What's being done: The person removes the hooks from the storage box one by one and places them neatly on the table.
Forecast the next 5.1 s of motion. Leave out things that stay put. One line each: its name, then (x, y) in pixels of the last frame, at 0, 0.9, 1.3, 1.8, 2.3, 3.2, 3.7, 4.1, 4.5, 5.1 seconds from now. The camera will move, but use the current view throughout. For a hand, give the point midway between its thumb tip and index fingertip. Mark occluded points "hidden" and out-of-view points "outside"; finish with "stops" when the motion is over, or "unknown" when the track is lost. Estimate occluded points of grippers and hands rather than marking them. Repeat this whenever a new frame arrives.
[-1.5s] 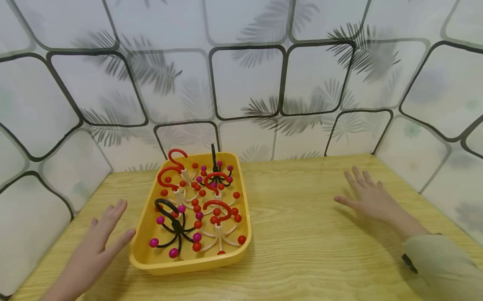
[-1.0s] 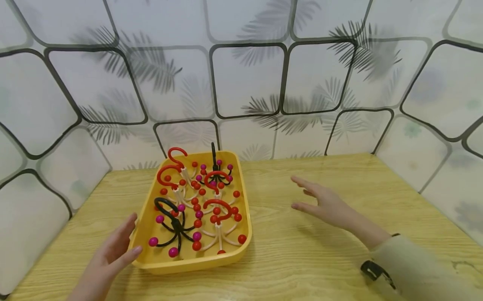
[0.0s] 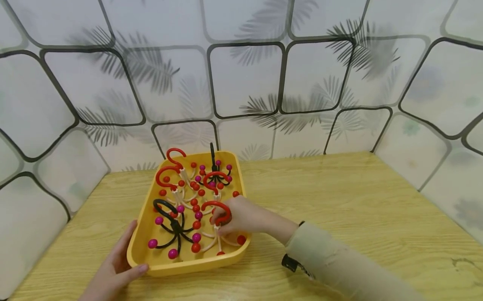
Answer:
cream multi-prong hanger with red hook: (217, 227) (214, 216) (227, 183) (262, 151) (264, 157) (258, 163) stops
right hand: (215, 230) (211, 215) (228, 181) (260, 151) (263, 155) (258, 163) (259, 161) (260, 141) (232, 160) (215, 192)

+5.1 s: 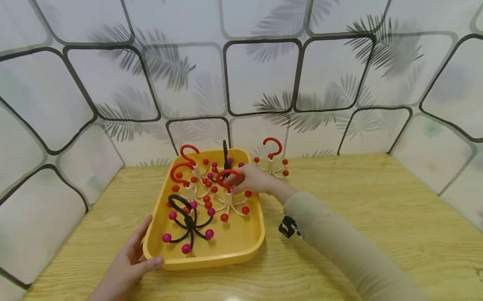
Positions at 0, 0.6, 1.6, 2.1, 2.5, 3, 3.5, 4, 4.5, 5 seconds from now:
cream multi-prong hanger with red hook: (229, 195) (229, 195) (243, 169) (274, 159) (300, 151) (311, 155) (309, 160) stops
right hand: (228, 189) (229, 195) (246, 168) (276, 158) (300, 149) (310, 153) (310, 159) stops

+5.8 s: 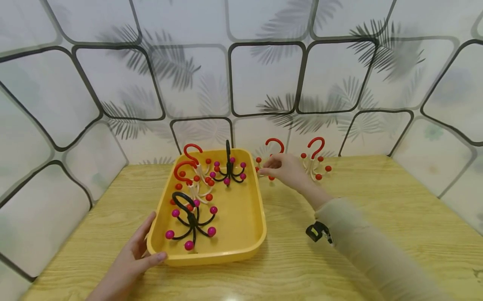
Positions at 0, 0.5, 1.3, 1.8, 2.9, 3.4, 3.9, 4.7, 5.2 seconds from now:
black multi-prong hook with magenta balls: (192, 219) (192, 219) (192, 219) (194, 221) (201, 211) (222, 195) (256, 182) (284, 181) (282, 190)
right hand: (262, 171) (219, 188) (190, 215) (191, 220) (203, 212) (222, 194) (255, 183) (283, 182) (281, 190)

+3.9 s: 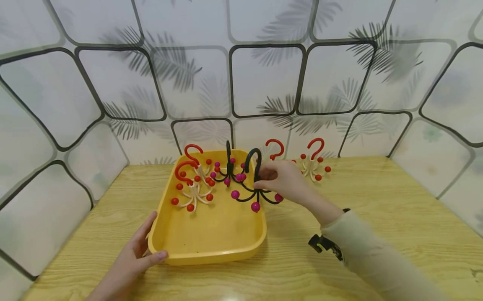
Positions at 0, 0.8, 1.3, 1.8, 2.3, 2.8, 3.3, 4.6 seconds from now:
black multi-prong hook with magenta balls: (257, 182) (284, 181) (282, 191) stops
right hand: (255, 183) (283, 182) (281, 190) (277, 191) (278, 185) (278, 186) (279, 187) (262, 209)

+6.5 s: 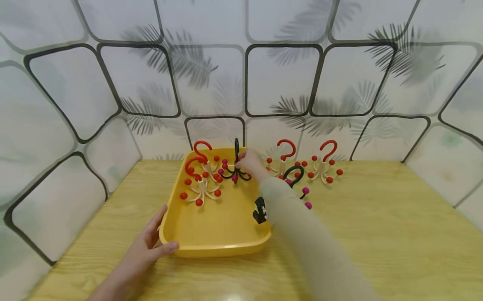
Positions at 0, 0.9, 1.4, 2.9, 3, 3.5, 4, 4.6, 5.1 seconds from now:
black multi-prong hook with magenta balls: (237, 164) (236, 168) (234, 161) (309, 169) (319, 171) (344, 182) (340, 192) (337, 195) (337, 195)
right hand: (237, 161) (236, 168) (233, 160) (310, 169) (318, 169) (341, 180) (340, 191) (337, 194) (339, 187)

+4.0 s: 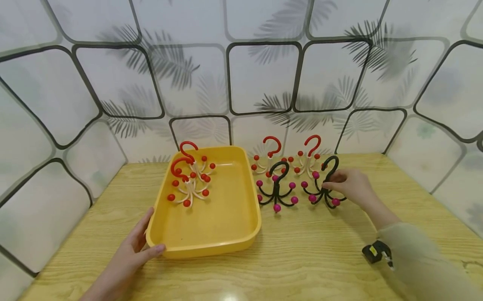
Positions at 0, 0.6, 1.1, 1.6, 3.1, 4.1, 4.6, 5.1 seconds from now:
right hand: (324, 184) (321, 188) (323, 181) (322, 182) (263, 198) (186, 179) stops

